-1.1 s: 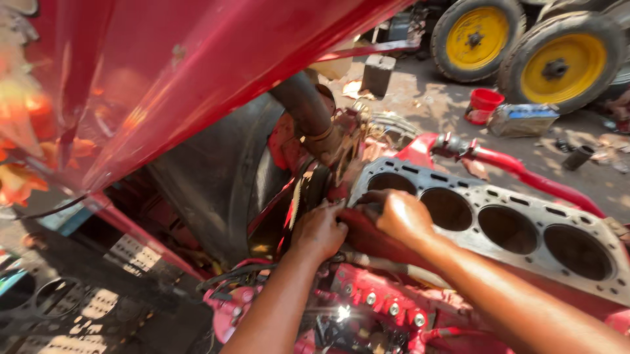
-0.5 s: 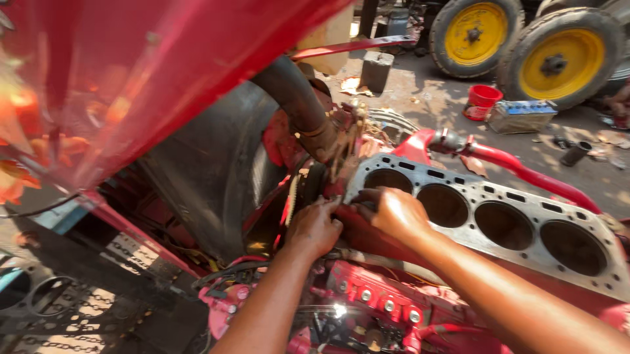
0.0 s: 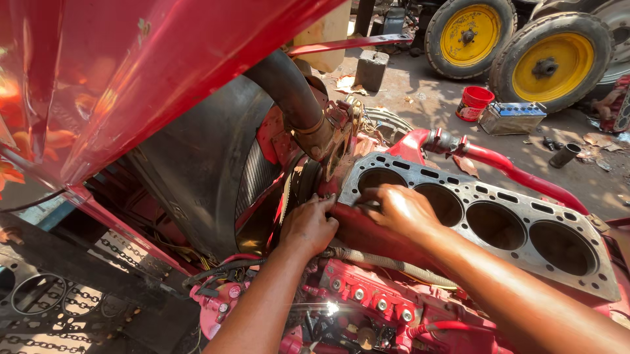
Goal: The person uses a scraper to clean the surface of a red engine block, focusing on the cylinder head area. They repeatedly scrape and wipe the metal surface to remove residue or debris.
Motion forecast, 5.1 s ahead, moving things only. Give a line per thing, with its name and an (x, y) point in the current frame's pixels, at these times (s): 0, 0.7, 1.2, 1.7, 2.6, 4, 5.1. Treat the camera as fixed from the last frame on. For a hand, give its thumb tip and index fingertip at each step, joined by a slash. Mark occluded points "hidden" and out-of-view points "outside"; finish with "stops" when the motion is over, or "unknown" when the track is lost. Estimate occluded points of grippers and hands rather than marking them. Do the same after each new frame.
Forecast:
small metal scraper blade: (360, 205) (358, 204) (364, 207) (364, 206) (351, 203) (343, 198) (344, 198)
left hand: (330, 218)/(332, 194) (331, 219)/(331, 196) (331, 220)/(331, 198) (330, 220)/(331, 198) (330, 222)/(331, 197) (334, 221)/(333, 197) (334, 221)/(337, 206)
right hand: (366, 212)/(358, 200) (365, 211)/(363, 197) (371, 216)/(363, 200) (369, 215)/(363, 201) (358, 209)/(359, 195) (349, 203)/(349, 196) (349, 202)/(348, 195)

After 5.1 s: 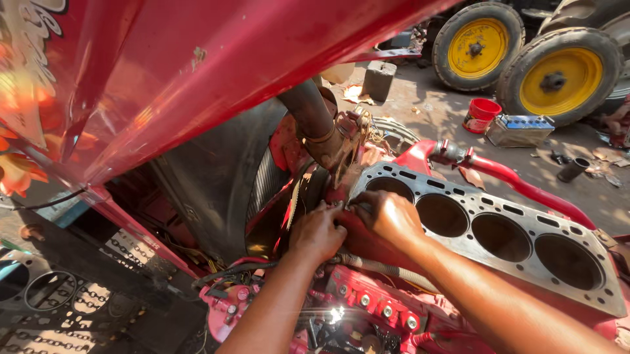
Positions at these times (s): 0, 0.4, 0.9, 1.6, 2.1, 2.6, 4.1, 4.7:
small metal scraper blade: (351, 206) (352, 207) (360, 193) (428, 231) (407, 221) (411, 224) (411, 230) (412, 229)
left hand: (340, 229)/(344, 214) (339, 228)/(339, 204) (338, 225)/(340, 206) (379, 220)/(345, 189) (399, 229)/(399, 217) (399, 239)/(387, 213) stops
right hand: (356, 210)/(355, 203) (359, 200)/(363, 195) (361, 194)/(365, 192) (432, 234)/(433, 225) (409, 230)/(413, 218) (408, 228)/(411, 219) stops

